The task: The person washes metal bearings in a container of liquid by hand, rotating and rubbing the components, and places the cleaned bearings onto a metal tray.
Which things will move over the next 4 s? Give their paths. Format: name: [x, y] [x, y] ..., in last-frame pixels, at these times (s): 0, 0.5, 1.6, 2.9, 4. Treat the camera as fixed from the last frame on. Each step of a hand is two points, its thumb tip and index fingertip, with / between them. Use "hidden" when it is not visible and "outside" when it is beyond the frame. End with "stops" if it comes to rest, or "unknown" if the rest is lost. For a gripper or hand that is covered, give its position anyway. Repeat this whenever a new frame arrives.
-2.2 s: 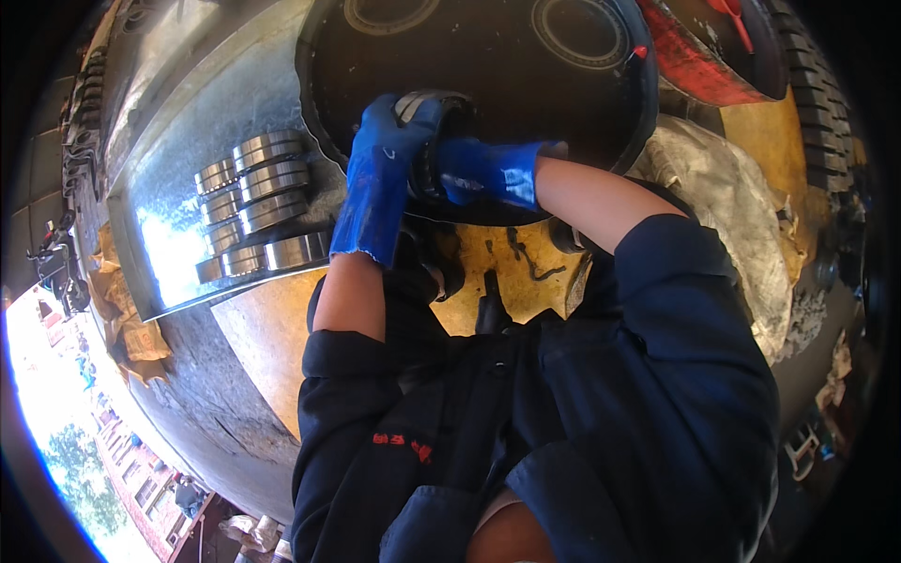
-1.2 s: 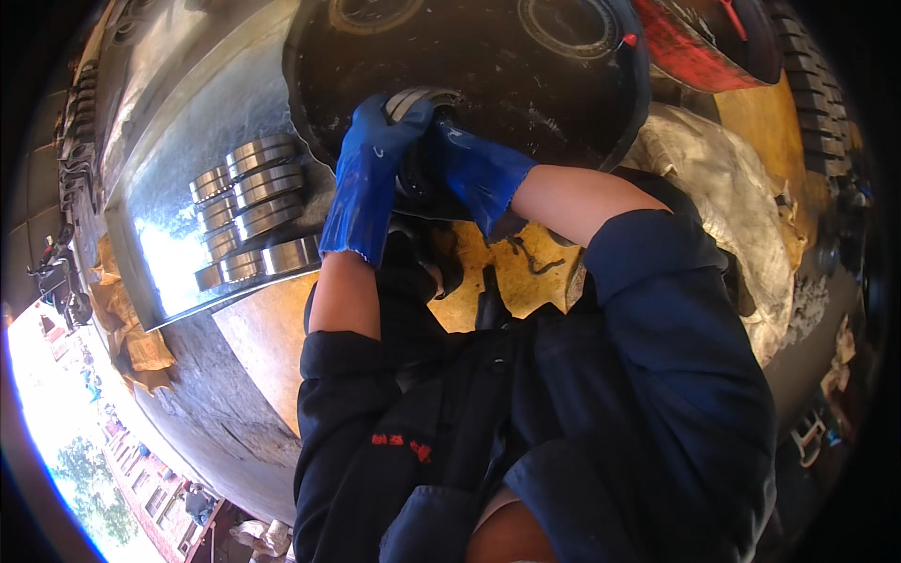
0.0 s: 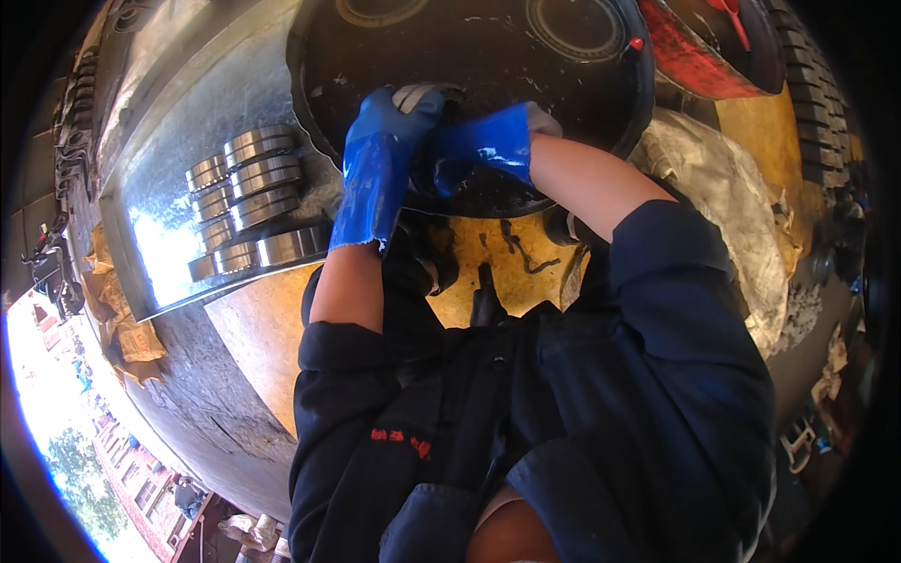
grooved steel roller bearing: [428, 129] [452, 123] [432, 128] [426, 128] [432, 134]
left hand: [442, 97]/[393, 103] [466, 90]/[416, 94] [445, 94]/[401, 102] [449, 102]/[397, 105] [420, 120]/[415, 96]
right hand: [423, 169]/[414, 172] [440, 166]/[434, 160] [422, 164]/[412, 158] [419, 162]/[410, 167] [431, 154]/[410, 143]

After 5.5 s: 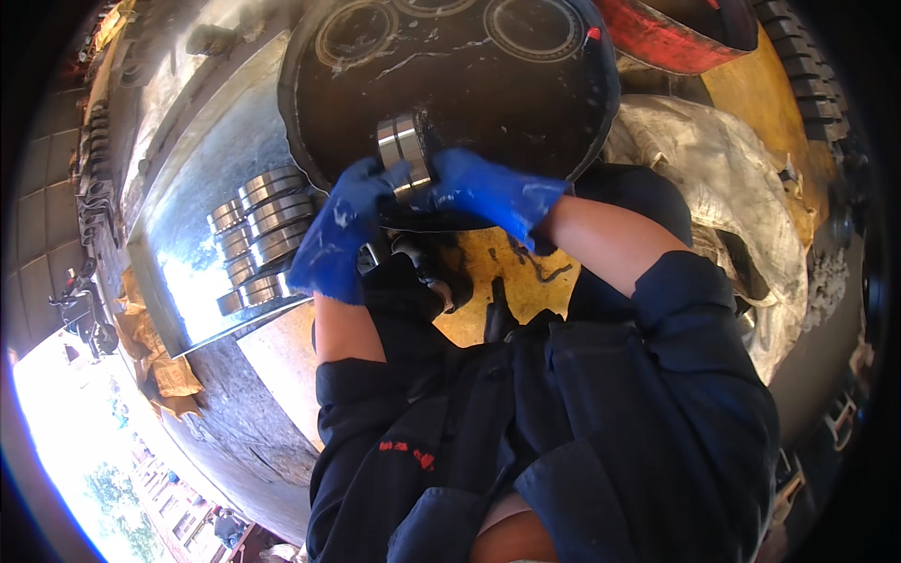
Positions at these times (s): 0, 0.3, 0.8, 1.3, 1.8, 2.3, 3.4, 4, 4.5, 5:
grooved steel roller bearing: [405, 158] [404, 162] [410, 150] [410, 137] [442, 115] [470, 137] [453, 154] [456, 142] stops
left hand: [404, 177]/[398, 165] [399, 148]/[394, 122] [401, 153]/[404, 160] [390, 131]/[420, 137] [359, 117]/[402, 101] [390, 120]/[436, 111] [422, 126]/[461, 141] [426, 117]/[470, 125] [433, 109]/[465, 110] [427, 110]/[461, 118]
right hand: [427, 200]/[421, 182] [411, 133]/[395, 148] [418, 188]/[403, 173] [400, 170]/[396, 152] [403, 174]/[422, 157] [415, 182]/[433, 167] [443, 172]/[474, 159] [446, 155]/[478, 143] [456, 150]/[489, 143] [454, 151]/[481, 140]

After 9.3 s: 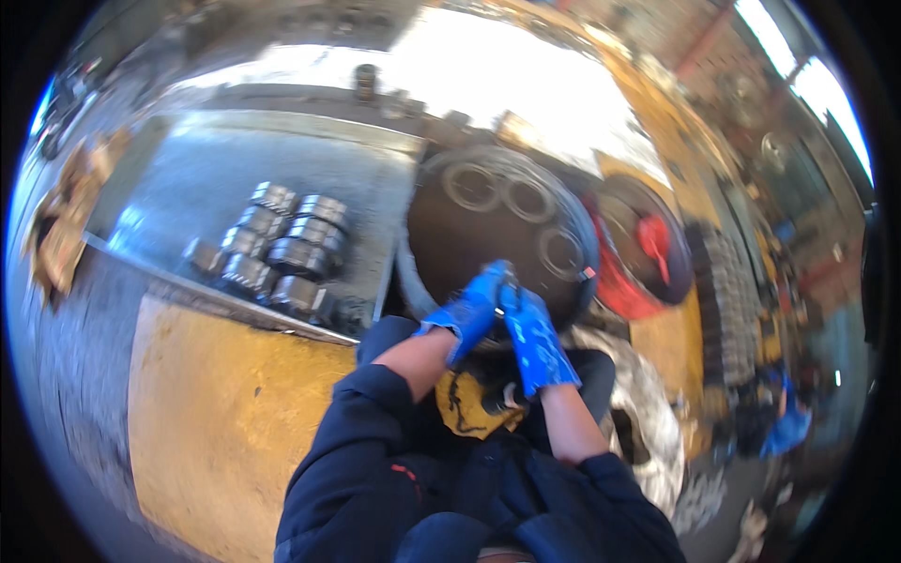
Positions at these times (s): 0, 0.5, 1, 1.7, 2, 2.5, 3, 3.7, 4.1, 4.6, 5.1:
grooved steel roller bearing: [501, 284] [495, 277] [492, 276] [492, 275] [492, 275] [495, 276] [493, 275] [482, 281] [492, 280] [499, 281] [430, 199]
left hand: [499, 260]/[513, 271] [478, 252]/[497, 263] [473, 247]/[495, 260] [472, 245]/[495, 260] [475, 248]/[497, 264] [471, 246]/[494, 259] [473, 247]/[496, 262] [475, 254]/[496, 263] [489, 251]/[504, 260] [516, 260]/[532, 280] [428, 190]/[437, 194]
right hand: [505, 285]/[498, 290] [495, 282]/[498, 275] [493, 282]/[497, 276] [485, 284]/[483, 283] [487, 283]/[485, 285] [494, 281]/[495, 283] [491, 284]/[493, 281] [486, 289]/[485, 283] [500, 279]/[503, 286] [524, 281]/[517, 285] [449, 208]/[458, 206]

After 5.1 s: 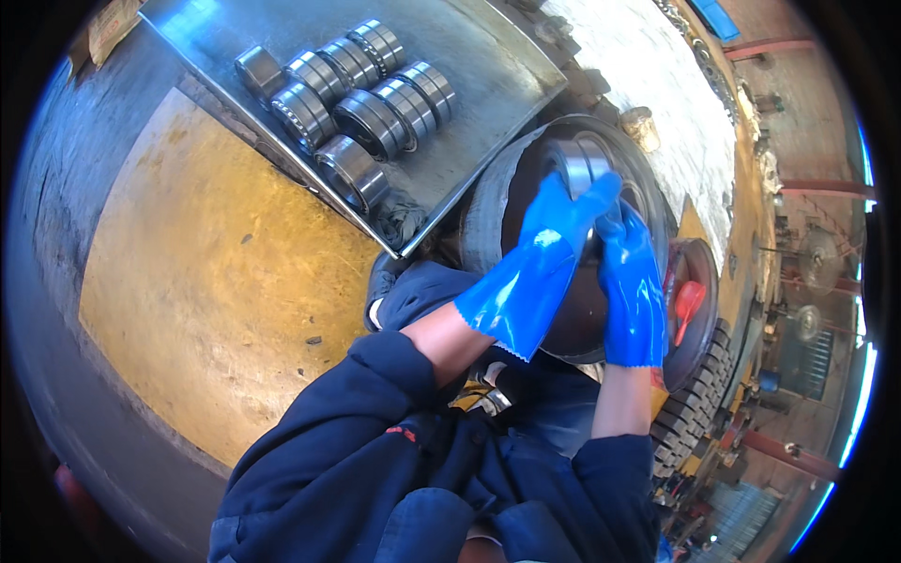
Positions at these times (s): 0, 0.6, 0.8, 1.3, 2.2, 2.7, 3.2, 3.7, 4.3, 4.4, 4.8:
grooved steel roller bearing: [583, 183] [406, 178] [408, 178] [389, 176] [374, 154] stops
steel roller bearing: [615, 278] [615, 278] [615, 278] [615, 278] [615, 278] [610, 275] [604, 280] [599, 295] [552, 267] [550, 266] [514, 264]
left hand: [595, 178]/[596, 186] [407, 143]/[420, 152] [404, 146]/[417, 153] [380, 143]/[393, 152] [579, 243]/[574, 243] [566, 236]/[563, 241] [571, 220]/[565, 226] [567, 184]/[566, 193] [558, 147]/[559, 158] stops
right hand: [592, 206]/[590, 202] [413, 157]/[416, 172] [413, 160]/[414, 170] [392, 154]/[380, 161] [569, 286]/[579, 286] [582, 283]/[584, 277] [569, 291]/[577, 285] [590, 296]/[584, 281] [544, 265]/[554, 256] [537, 270]/[550, 259] [502, 273]/[513, 259]

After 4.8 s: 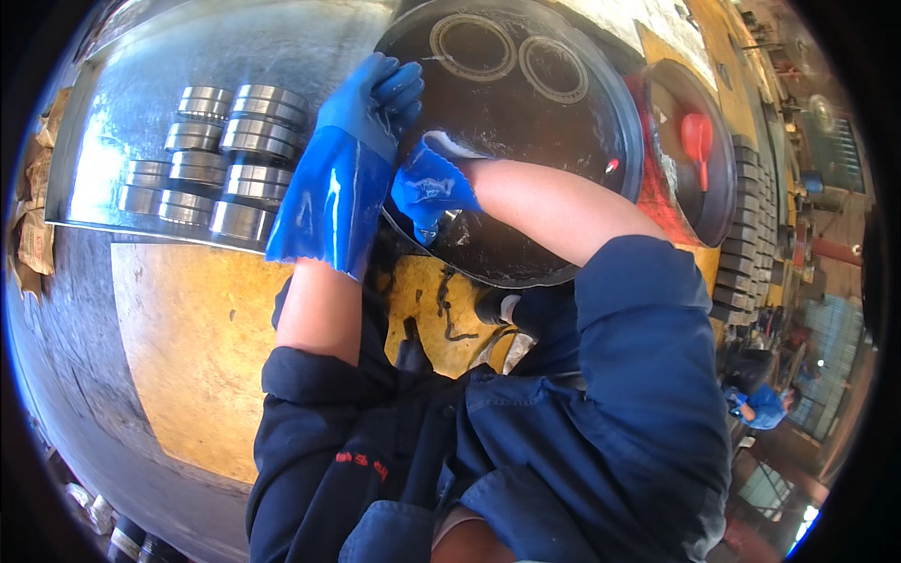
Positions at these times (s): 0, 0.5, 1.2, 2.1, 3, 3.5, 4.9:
steel roller bearing: [427, 211] [435, 193] [445, 178] [450, 180] stops
left hand: [375, 60]/[396, 65] [458, 133]/[413, 115] [461, 182]/[416, 142] [464, 180]/[417, 144] [459, 176]/[420, 146] [460, 176]/[421, 146] [467, 178]/[420, 143]
right hand: [425, 225]/[430, 203] [486, 176]/[505, 163] [416, 217]/[411, 204] [426, 200]/[412, 196] [417, 198]/[409, 187] [413, 207]/[402, 200] [432, 190]/[415, 188]

